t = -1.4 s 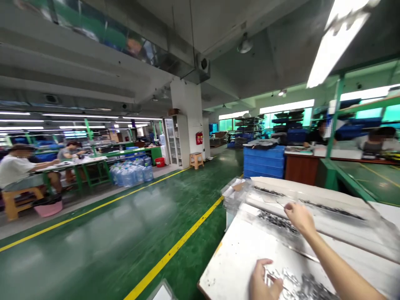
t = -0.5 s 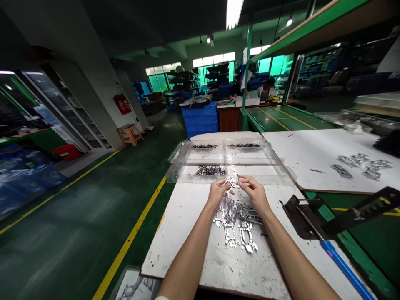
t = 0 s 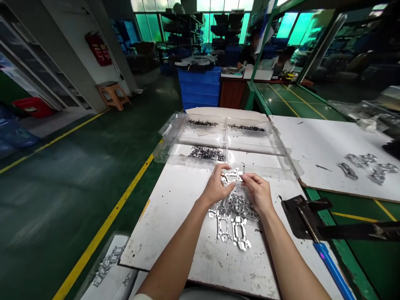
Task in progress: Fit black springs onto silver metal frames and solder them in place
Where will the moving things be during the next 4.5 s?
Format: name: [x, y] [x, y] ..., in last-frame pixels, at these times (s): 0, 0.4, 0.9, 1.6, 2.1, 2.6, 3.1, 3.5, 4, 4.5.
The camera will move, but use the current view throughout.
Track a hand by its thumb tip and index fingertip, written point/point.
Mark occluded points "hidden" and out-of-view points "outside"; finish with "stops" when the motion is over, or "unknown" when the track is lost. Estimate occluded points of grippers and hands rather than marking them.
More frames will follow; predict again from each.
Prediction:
silver metal frame: [232, 177] [229, 173] [235, 175] [237, 177] [232, 175] [233, 179] [234, 181] [236, 184] [234, 181] [235, 180]
small black spring: [243, 167] [258, 164] [252, 176] [242, 178] hidden hidden hidden hidden hidden hidden
left hand: [235, 182]/[231, 169] [231, 175]/[231, 176] [239, 180]/[234, 179] [241, 181]/[237, 179] [231, 174]/[230, 173] [233, 178]/[231, 175] [237, 178]/[237, 174] [239, 178]/[236, 175] [236, 176]/[234, 173] [241, 178]/[237, 173]
right hand: [243, 175]/[243, 176] [254, 173]/[255, 174] [244, 179]/[246, 180] [242, 179]/[244, 182] [243, 181]/[245, 182] [241, 180]/[241, 183] [240, 180]/[239, 183] [242, 179]/[242, 181] stops

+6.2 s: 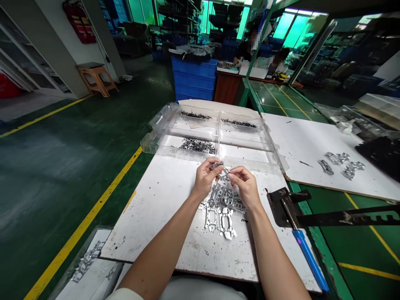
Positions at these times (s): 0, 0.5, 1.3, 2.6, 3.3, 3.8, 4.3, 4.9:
silver metal frame: [221, 170] [220, 170] [220, 169] [229, 173] [234, 176] [234, 176] [237, 178] [235, 174]
left hand: [224, 167]/[220, 163] [220, 164]/[216, 161] [222, 166]/[217, 163] [228, 175]/[228, 170] [228, 178]/[235, 175] [233, 179]/[237, 175] [232, 178]/[234, 174] [233, 175]/[230, 171]
right hand: [228, 175]/[231, 174] [230, 174]/[232, 174] [227, 175]/[228, 174] [229, 177]/[231, 174] [232, 179]/[238, 182] [235, 179]/[239, 185] [231, 179]/[236, 179] [233, 178]/[238, 175]

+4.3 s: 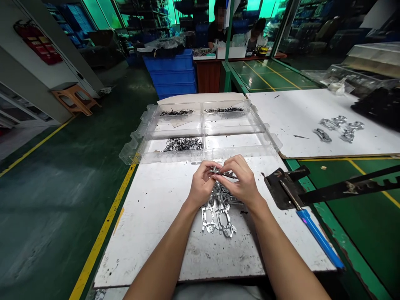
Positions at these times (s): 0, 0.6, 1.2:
silver metal frame: [223, 172] [219, 168] [214, 163]
left hand: [219, 173]/[219, 168] [218, 170]/[215, 166] [213, 165]/[210, 159]
right hand: [216, 175]/[221, 174] [217, 173]/[222, 170] [223, 166]/[227, 166]

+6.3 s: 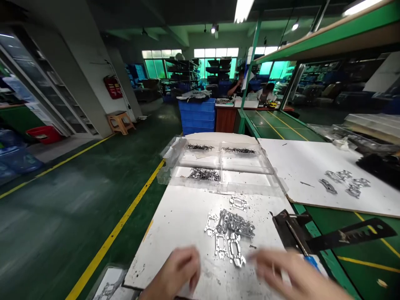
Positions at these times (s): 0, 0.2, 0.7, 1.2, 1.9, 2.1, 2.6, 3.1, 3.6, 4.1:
silver metal frame: hidden hidden [226, 213] [238, 225] [230, 197] [235, 197] [234, 197] [232, 195] stops
small black spring: hidden hidden [206, 172] [246, 182] hidden hidden hidden hidden hidden hidden
left hand: [205, 256]/[195, 278] [227, 201]/[224, 207] [234, 219]/[231, 211] [242, 235]/[239, 220] [233, 202]/[227, 197] [238, 201]/[234, 197] [233, 195]/[232, 197] [234, 197]/[229, 196] [235, 198]/[228, 196] [230, 194]/[223, 185]
right hand: [255, 257]/[250, 253] [217, 169]/[216, 172] [207, 174]/[206, 175] [250, 178]/[254, 178] [242, 195]/[243, 197] [240, 197]/[242, 198] [241, 196]/[245, 198] [239, 194]/[245, 197] [239, 197]/[241, 195] [240, 193]/[241, 195]

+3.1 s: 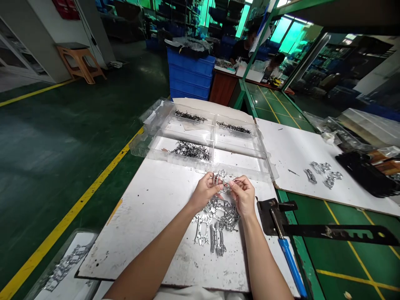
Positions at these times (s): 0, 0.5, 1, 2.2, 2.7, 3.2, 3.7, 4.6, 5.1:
silver metal frame: [223, 181] [221, 181] [219, 180] [215, 181] [214, 179] [218, 180] [216, 178] [222, 182] [221, 187]
left hand: [226, 184]/[218, 181] [226, 185]/[217, 180] [221, 180]/[212, 167] [219, 179]/[213, 173] [219, 179]/[213, 175] [222, 178]/[216, 174] [217, 173]/[211, 170] [220, 179]/[215, 176] [222, 181]/[219, 178]
right hand: [231, 181]/[236, 184] [231, 184]/[232, 182] [233, 180]/[232, 182] [223, 183]/[224, 185] [223, 182]/[222, 185] [225, 183]/[225, 186] [222, 184]/[224, 184] [229, 185]/[231, 186] [224, 191]/[228, 195]

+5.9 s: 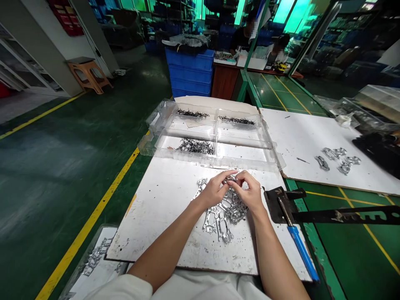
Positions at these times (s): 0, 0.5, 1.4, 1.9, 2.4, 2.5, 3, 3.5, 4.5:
silver metal frame: hidden hidden hidden hidden hidden hidden [230, 203] [216, 179] [205, 174]
small black spring: hidden hidden hidden hidden hidden hidden hidden [194, 148] [215, 148]
left hand: [231, 183]/[238, 172] [232, 184]/[235, 177] [230, 183]/[234, 177] [224, 172]/[219, 168] [217, 169]/[217, 161] [220, 174]/[222, 174] [232, 209]/[226, 203] [219, 186]/[214, 183] [211, 166]/[205, 163]
right hand: [230, 182]/[237, 184] [233, 183]/[241, 190] [228, 183]/[233, 188] [226, 183]/[229, 183] [235, 176]/[239, 181] [238, 173]/[239, 176] [227, 162]/[229, 165] [195, 152]/[195, 148] [218, 145]/[222, 143]

